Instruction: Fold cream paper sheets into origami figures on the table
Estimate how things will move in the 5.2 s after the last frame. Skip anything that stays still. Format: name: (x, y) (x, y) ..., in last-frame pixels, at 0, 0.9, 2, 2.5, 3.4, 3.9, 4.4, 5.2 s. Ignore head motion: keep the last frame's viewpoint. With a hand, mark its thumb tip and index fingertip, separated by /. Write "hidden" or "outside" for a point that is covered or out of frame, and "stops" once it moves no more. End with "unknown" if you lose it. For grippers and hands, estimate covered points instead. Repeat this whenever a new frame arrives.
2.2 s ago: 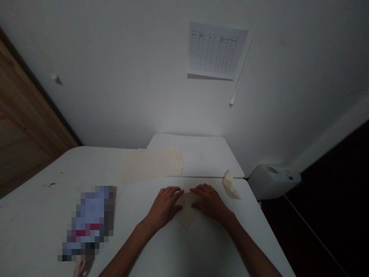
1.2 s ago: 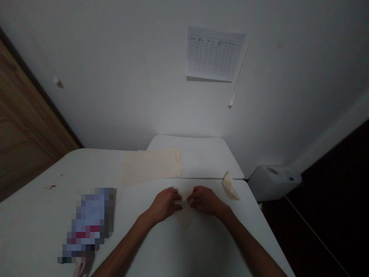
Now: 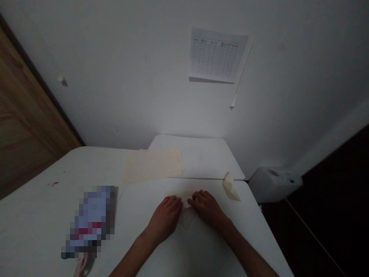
left hand: (177, 213)/(184, 207) (178, 213)/(186, 210) (177, 214)/(185, 210) (175, 214)/(185, 208) (176, 210)/(187, 205) (175, 210)/(186, 205) (172, 210)/(180, 205) (167, 211)/(169, 206)

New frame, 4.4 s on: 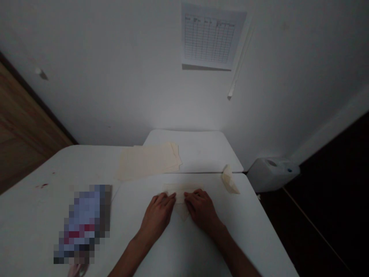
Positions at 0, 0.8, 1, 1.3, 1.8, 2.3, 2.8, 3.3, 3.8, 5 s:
left hand: (169, 206)/(178, 200) (164, 207)/(167, 202) (162, 208)/(164, 200) (172, 213)/(176, 201) (179, 219)/(181, 198) (169, 221)/(168, 201) (166, 200)/(165, 187) (172, 198)/(172, 193) (168, 198)/(170, 199) (166, 215)/(170, 212)
right hand: (187, 202)/(184, 197) (187, 202)/(184, 199) (187, 202)/(184, 197) (187, 202)/(183, 199) (194, 204)/(185, 196) (208, 202)/(201, 192) (204, 194)/(200, 187) (195, 196)/(191, 185) (197, 194)/(195, 192) (206, 209)/(199, 205)

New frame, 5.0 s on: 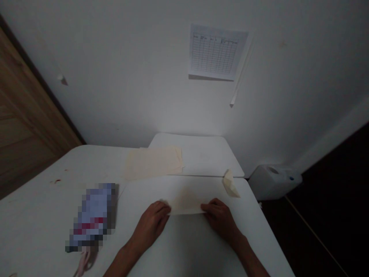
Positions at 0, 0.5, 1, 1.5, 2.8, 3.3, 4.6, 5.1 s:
left hand: (169, 215)/(173, 212) (175, 202)/(172, 205) (171, 212)/(171, 213) (175, 201)/(173, 201) (174, 201)/(173, 204) (175, 200)/(174, 203) (180, 217)/(187, 210) (181, 217)/(187, 210)
right hand: (207, 211)/(201, 207) (202, 202)/(203, 191) (206, 209)/(203, 208) (202, 206)/(204, 193) (193, 217)/(188, 208) (193, 218)/(187, 208) (194, 218)/(188, 209) (195, 217)/(191, 208)

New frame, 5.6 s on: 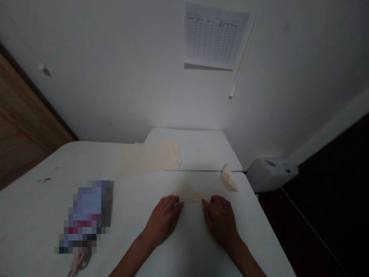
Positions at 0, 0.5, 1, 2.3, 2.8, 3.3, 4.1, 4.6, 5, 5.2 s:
left hand: (178, 212)/(185, 206) (178, 212)/(186, 205) (170, 214)/(178, 204) (178, 225)/(183, 203) (164, 226)/(165, 204) (170, 206)/(169, 192) (170, 200)/(172, 192) (165, 202)/(170, 199) (167, 208)/(172, 205) (168, 214)/(177, 210)
right hand: (207, 209)/(202, 201) (198, 210)/(191, 203) (197, 210)/(191, 203) (188, 216)/(183, 200) (202, 212)/(201, 195) (198, 202)/(198, 190) (196, 192)/(194, 190) (201, 193)/(197, 196) (193, 200)/(190, 199) (188, 204)/(182, 200)

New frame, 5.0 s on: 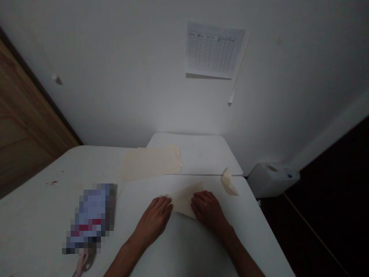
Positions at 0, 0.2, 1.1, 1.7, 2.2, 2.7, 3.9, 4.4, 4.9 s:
left hand: (169, 211)/(174, 209) (170, 218)/(179, 214) (171, 222)/(177, 217) (175, 213)/(176, 217) (175, 212)/(175, 215) (175, 215)/(176, 217) (168, 225)/(172, 218) (167, 226)/(171, 220) (166, 228)/(179, 216)
right hand: (194, 204)/(192, 203) (190, 207)/(184, 204) (190, 207)/(184, 201) (188, 214)/(181, 213) (182, 214)/(181, 214) (184, 222)/(177, 219) (185, 221)/(178, 219) stops

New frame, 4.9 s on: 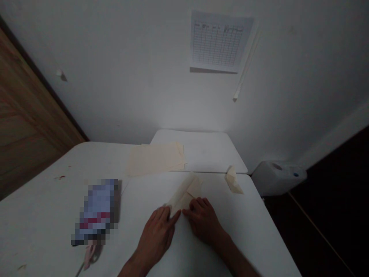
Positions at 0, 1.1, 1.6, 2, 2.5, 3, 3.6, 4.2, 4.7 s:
partly folded cream paper sheet: (184, 199) (180, 207) (180, 202) (180, 197) stops
left hand: (170, 224)/(182, 213) (158, 217)/(166, 209) (182, 222)/(185, 213) (186, 215)/(189, 208) (194, 208)/(195, 209) (197, 202)/(195, 206) (194, 201)/(194, 205) (193, 200)/(195, 203) (183, 213)/(196, 208)
right hand: (188, 216)/(183, 213) (201, 197)/(198, 189) (201, 196)/(198, 185) (199, 195)/(199, 184) (201, 197)/(203, 180) (211, 203)/(205, 200) (206, 211)/(197, 204) stops

